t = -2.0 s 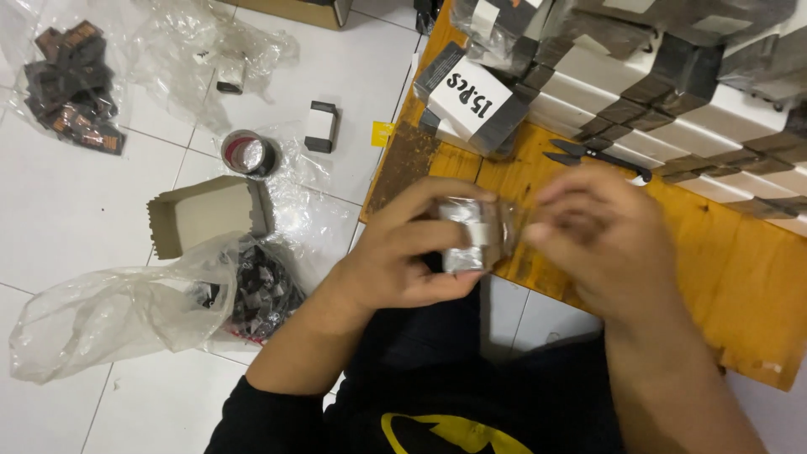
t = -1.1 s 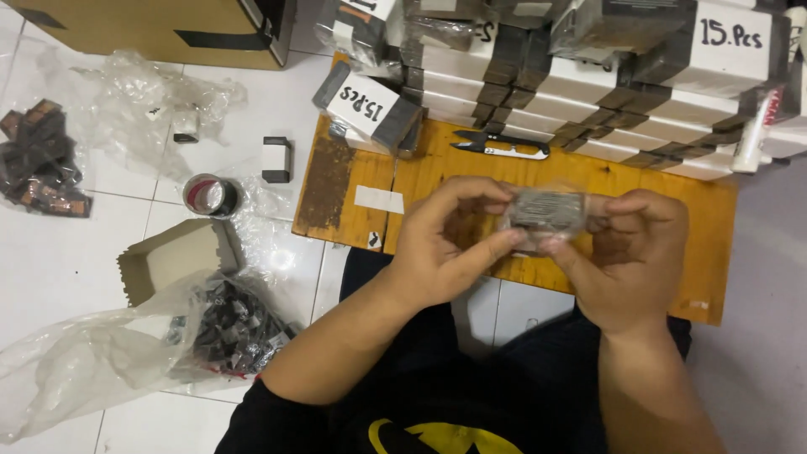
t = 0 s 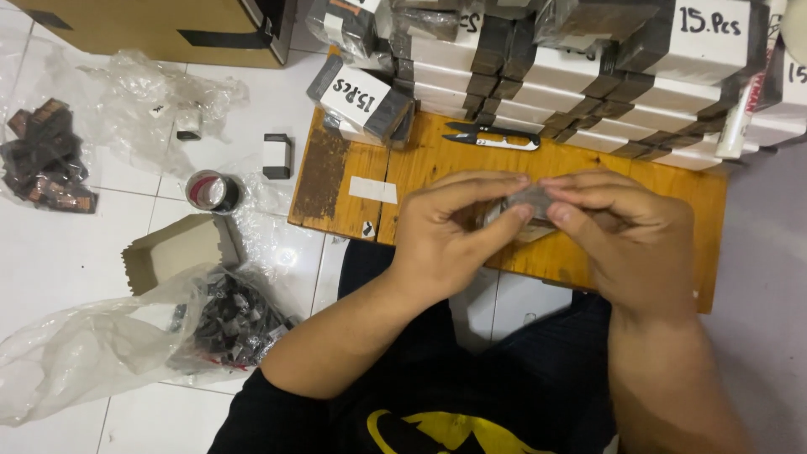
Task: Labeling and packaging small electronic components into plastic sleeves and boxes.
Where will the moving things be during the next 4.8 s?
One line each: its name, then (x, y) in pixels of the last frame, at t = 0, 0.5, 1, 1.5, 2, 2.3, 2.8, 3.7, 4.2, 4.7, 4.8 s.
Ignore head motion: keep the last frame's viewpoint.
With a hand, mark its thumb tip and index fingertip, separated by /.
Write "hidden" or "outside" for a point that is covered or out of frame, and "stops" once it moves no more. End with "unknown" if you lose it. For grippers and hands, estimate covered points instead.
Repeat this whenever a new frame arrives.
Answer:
stack of dark cards with white band in clear sleeve: (527, 211) (540, 203) (548, 200) (563, 199) (550, 212) (552, 218) (548, 220) (557, 219) (563, 222) (570, 227) (573, 227)
left hand: (528, 214)/(528, 188) (541, 199)/(545, 190) (517, 206)/(518, 135) (525, 241)/(512, 174) (541, 234)/(534, 188) (541, 243)/(523, 200) (541, 241)/(531, 210) (541, 242)/(545, 210) (546, 243)/(553, 214) (549, 250)/(565, 226) (552, 249)/(565, 227)
right hand: (548, 208)/(555, 198) (556, 200)/(563, 189) (579, 196)/(584, 189) (630, 187)/(646, 184) (582, 203)/(586, 178) (589, 183)/(592, 179) (571, 215)/(554, 204) (616, 233)/(618, 214) (640, 232)/(704, 180) (594, 241)/(608, 231) (593, 242)/(602, 231)

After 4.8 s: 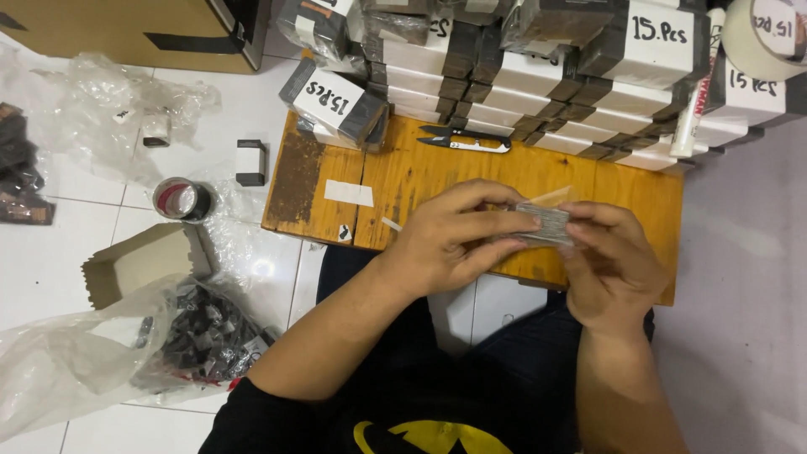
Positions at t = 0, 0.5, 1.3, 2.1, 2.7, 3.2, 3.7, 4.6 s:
left hand: (523, 245)/(534, 222) (524, 242)/(537, 222) (526, 233)/(527, 221) (537, 238)/(540, 222) stops
right hand: (563, 239)/(570, 227) (544, 255)/(557, 224) (549, 243)/(558, 226) (550, 237)/(552, 220) (568, 234)/(562, 209) (598, 221)/(601, 214) (553, 245)/(563, 230) (555, 227)/(550, 220)

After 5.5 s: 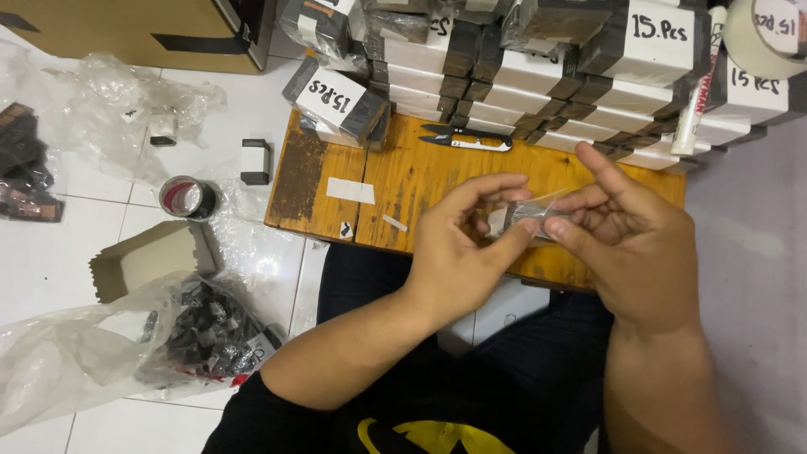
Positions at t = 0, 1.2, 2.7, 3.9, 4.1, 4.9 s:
left hand: (535, 225)/(524, 181) (540, 216)/(543, 212) (538, 241)/(541, 225) (541, 245)/(543, 218) (547, 260)/(547, 225) (537, 213)/(530, 199)
right hand: (549, 230)/(582, 148) (542, 228)/(553, 217) (540, 231)/(546, 231) (550, 231)/(559, 243) (553, 224)/(553, 243) (546, 227)/(539, 224)

